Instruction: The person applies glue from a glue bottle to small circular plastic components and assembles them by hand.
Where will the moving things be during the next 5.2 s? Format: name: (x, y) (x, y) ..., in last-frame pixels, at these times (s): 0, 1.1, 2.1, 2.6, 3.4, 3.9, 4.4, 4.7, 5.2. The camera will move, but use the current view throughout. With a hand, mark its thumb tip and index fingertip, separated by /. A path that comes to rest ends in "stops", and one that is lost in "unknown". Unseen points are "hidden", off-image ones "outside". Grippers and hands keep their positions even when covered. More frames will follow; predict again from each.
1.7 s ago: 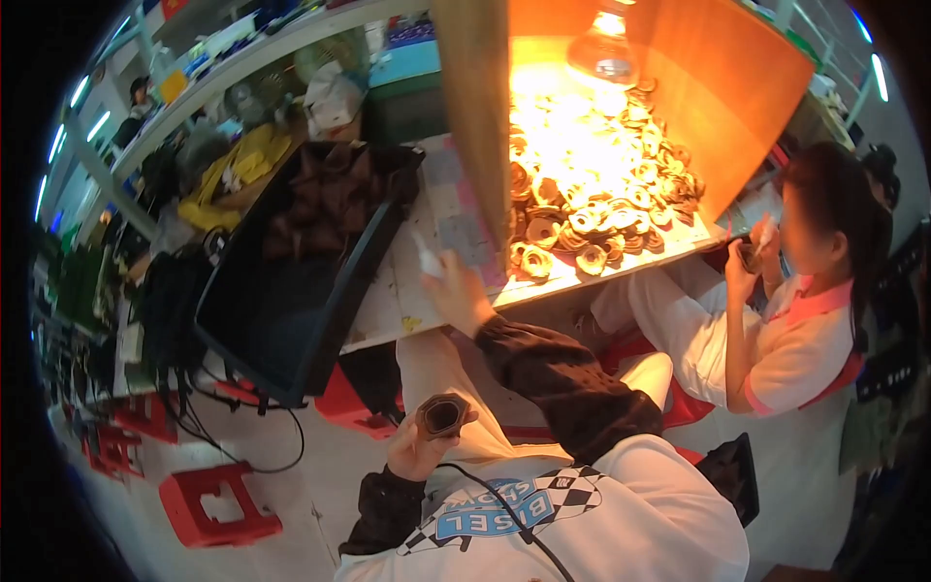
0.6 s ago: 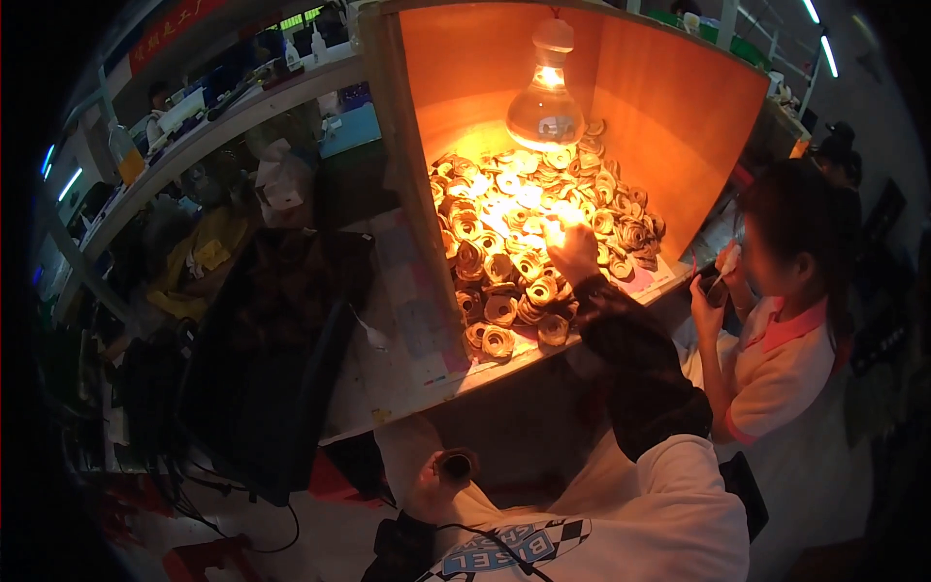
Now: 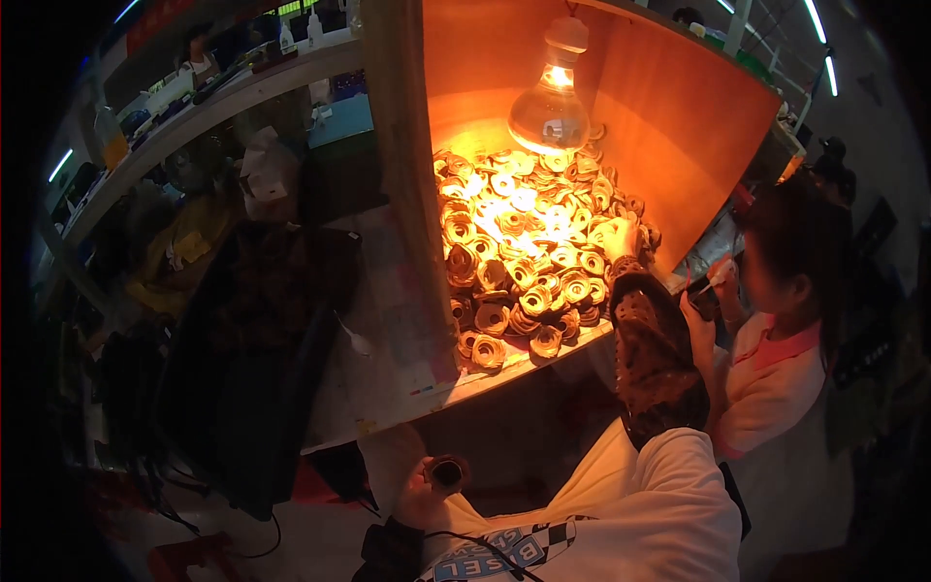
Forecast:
dark brown layered cone: (447, 474) (443, 469) (454, 471) (477, 468) (487, 485) stops
tan layered ring insert: hidden (593, 242) (549, 301) (517, 435) (490, 482) stops
left hand: (429, 486)/(440, 459) (416, 479)/(431, 454) (426, 476)/(448, 454) (447, 456)/(477, 449) (462, 467)/(491, 467) (462, 468)/(492, 469) (463, 470)/(493, 470) (475, 475)/(491, 471) (490, 483)/(495, 476)
right hand: (602, 226)/(603, 228) (592, 247)/(592, 249) (563, 327)/(554, 313) (540, 448)/(533, 439) (511, 502)/(498, 488) (514, 501)/(497, 489) (513, 503)/(496, 491) (512, 505)/(495, 492) (506, 511)/(490, 498)

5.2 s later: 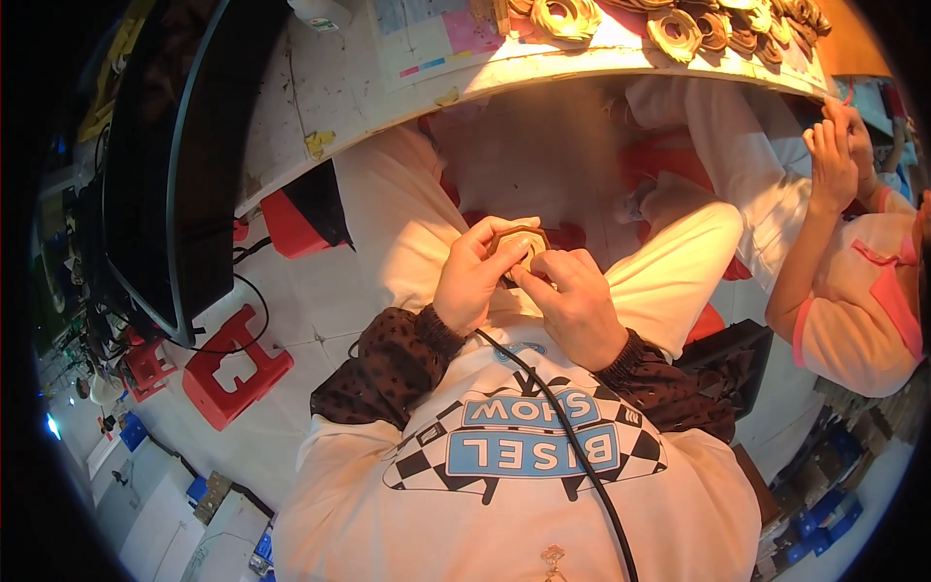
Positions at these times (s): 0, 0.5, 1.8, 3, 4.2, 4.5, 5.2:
dark brown layered cone: (518, 255) (515, 253) (517, 243) hidden (503, 242) stops
tan layered ring insert: (521, 250) (516, 253) (518, 241) hidden (499, 244) stops
left hand: (522, 242)/(532, 230) (514, 233)/(525, 223) (513, 219)/(527, 205) (507, 224)/(518, 216) (489, 211)/(502, 206) (502, 216)/(516, 212) (519, 221)/(524, 221)
right hand: (537, 294)/(518, 271) (546, 264)/(559, 245) (509, 259)/(534, 241) (496, 241)/(521, 231) (500, 224)/(509, 220) (516, 224)/(517, 230) (519, 234)/(533, 244)

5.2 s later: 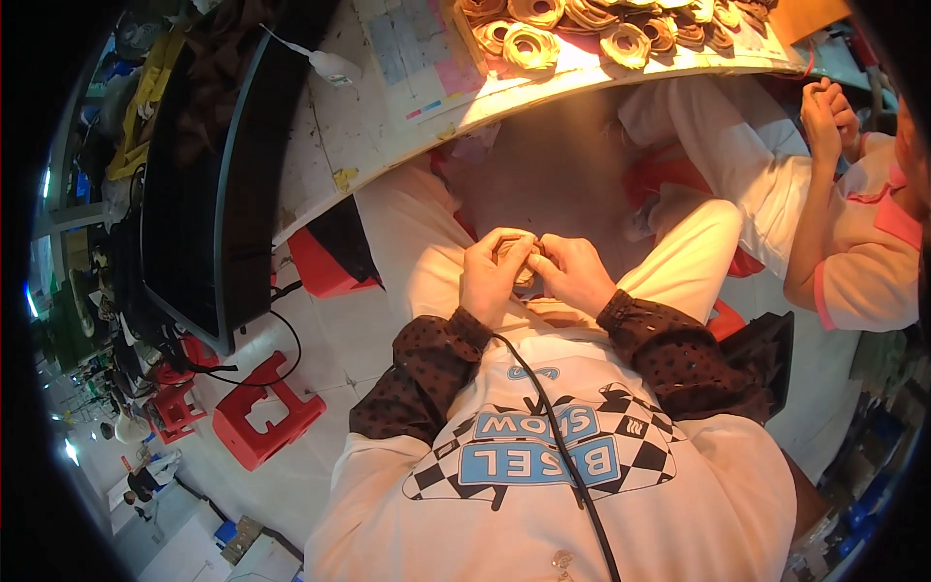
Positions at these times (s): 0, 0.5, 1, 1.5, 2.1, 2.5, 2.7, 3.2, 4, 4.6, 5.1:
left hand: (527, 237)/(532, 237) (510, 221)/(523, 221) (523, 230)/(535, 232) (528, 239)/(541, 244) (511, 237)/(525, 234) (512, 233)/(524, 231) (512, 232)/(526, 226) (490, 228)/(513, 221) (489, 230)/(519, 225) (498, 234)/(524, 229) (505, 254)/(531, 246)
right hand: (530, 250)/(544, 258) (516, 261)/(530, 253) (532, 250)/(548, 259) (537, 252)/(548, 259) (528, 248)/(548, 263) (523, 240)/(537, 253) (523, 237)/(538, 252) (519, 250)/(544, 252) (544, 236)/(545, 260) (558, 235)/(548, 261) (539, 278)/(559, 276)

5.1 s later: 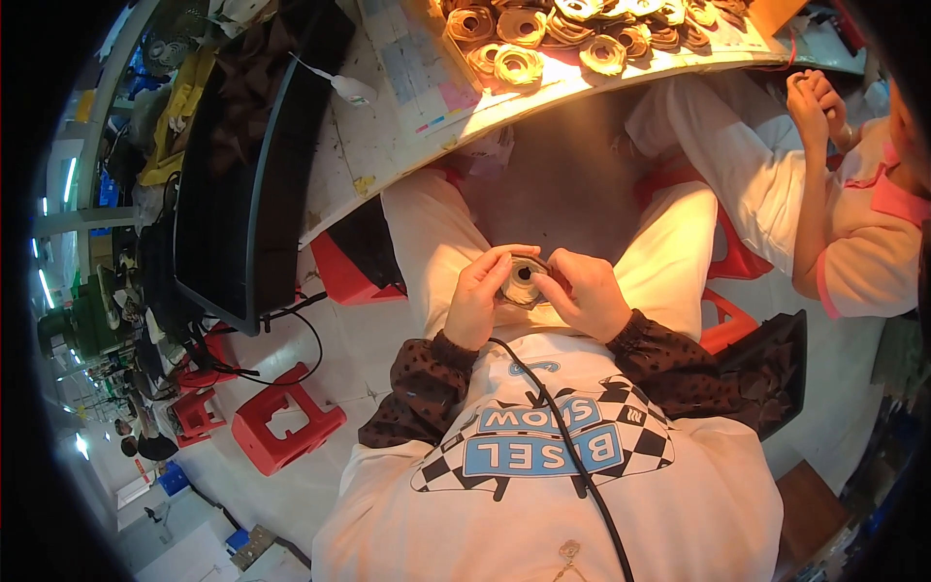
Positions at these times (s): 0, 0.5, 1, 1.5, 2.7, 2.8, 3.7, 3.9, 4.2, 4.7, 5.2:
white glue bottle with long nozzle: (351, 89) (351, 89) (351, 89) (351, 89) (351, 89) (351, 89) (351, 87) (379, 124) (505, 175) (570, 198) (660, 248)
dark brown layered cone: (524, 279) (534, 279) (728, 334) hidden hidden hidden hidden hidden hidden hidden hidden
tan layered ring insert: (524, 278) (534, 279) (728, 330) hidden hidden hidden hidden hidden hidden hidden hidden
dark brown layered cone: hidden hidden hidden hidden (215, 149) (206, 160) (368, 249) (407, 246) (494, 227) (532, 236) (541, 262)
left hand: (507, 256)/(531, 250) (537, 258)/(542, 253) (572, 241)/(588, 235) (525, 248)/(538, 245) (216, 153)/(216, 152) (205, 160)/(205, 157) (401, 278)/(373, 209) (418, 285)/(419, 221) (467, 251)/(493, 212) (493, 245)/(534, 206) (493, 249)/(537, 245)
right hand: (539, 279)/(558, 277) (546, 270)/(563, 272) (732, 330)/(735, 327) (750, 369)/(747, 376) (484, 172)/(487, 166) (477, 158)/(478, 148) (370, 96)/(378, 73) (404, 132)/(408, 117) (513, 184)/(515, 164) (573, 210)/(578, 189) (674, 249)/(670, 241)

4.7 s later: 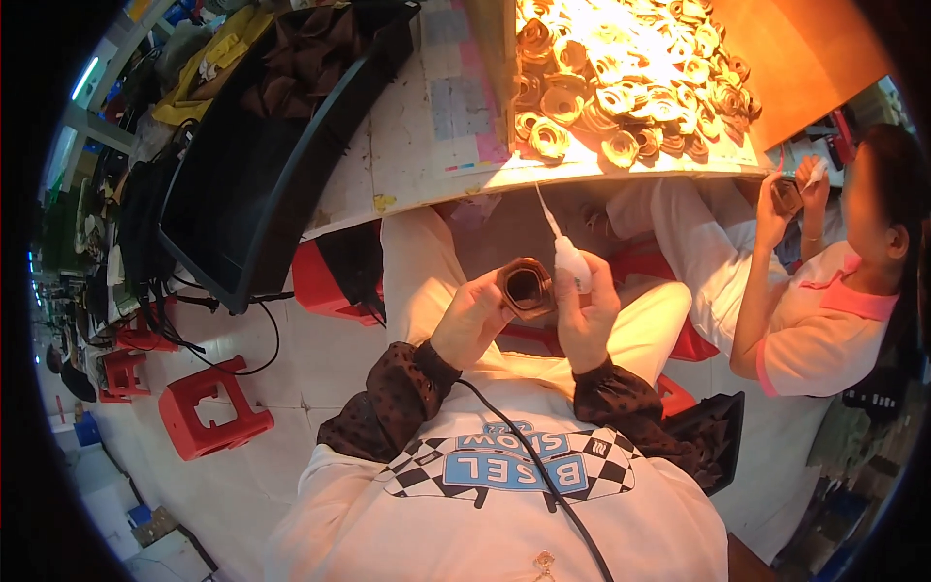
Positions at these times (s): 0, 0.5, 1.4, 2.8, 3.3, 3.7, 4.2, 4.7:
white glue bottle with long nozzle: (570, 262) (633, 316) (624, 312) stops
dark brown layered cone: (525, 287) (524, 311) (537, 317) stops
left hand: (494, 287)/(530, 262) (487, 290)/(521, 297) (503, 307)/(539, 299) (507, 308)/(542, 302) (507, 308)/(542, 300) (507, 308)/(542, 302) (505, 310)/(536, 301) (512, 311)/(535, 297)
right hand: (564, 273)/(571, 255) (642, 319)/(639, 313) (636, 311)/(626, 314) (626, 312)/(616, 316) (618, 313)/(617, 314) unknown

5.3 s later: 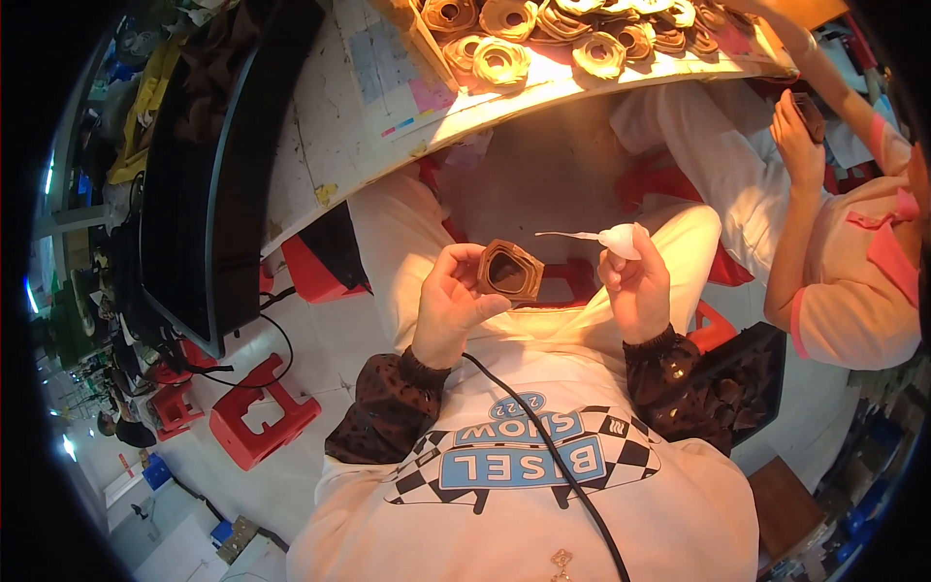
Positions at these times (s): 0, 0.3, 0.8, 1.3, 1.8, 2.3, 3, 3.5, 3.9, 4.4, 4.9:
white glue bottle with long nozzle: (620, 240) (610, 239) (597, 246) (591, 247) (575, 232) (472, 205) (352, 129) (320, 105) (326, 105) (310, 114) (310, 114)
dark brown layered cone: (509, 271) (490, 274) (466, 267) (443, 263) (416, 250) (372, 250) (333, 253) (330, 245) (355, 232) (398, 254) (434, 276)
left hand: (507, 303)/(487, 249) (499, 305)/(470, 251) (482, 304)/(445, 242) (468, 301)/(418, 227) (443, 289)/(372, 214) (409, 278)/(319, 222) (391, 274)/(282, 230) (399, 277)/(280, 225) (410, 294)/(315, 188) (390, 325)/(405, 196) (396, 323)/(455, 237)
right hand: (640, 228)/(622, 238) (625, 225)/(612, 239) (609, 230)/(596, 242) (603, 230)/(591, 244) (596, 213)/(567, 219) (506, 197)/(478, 174) (375, 134)/(381, 123) (343, 119)/(357, 98) (347, 118)/(362, 98) (365, 132)/(363, 84) (551, 214)/(552, 192)

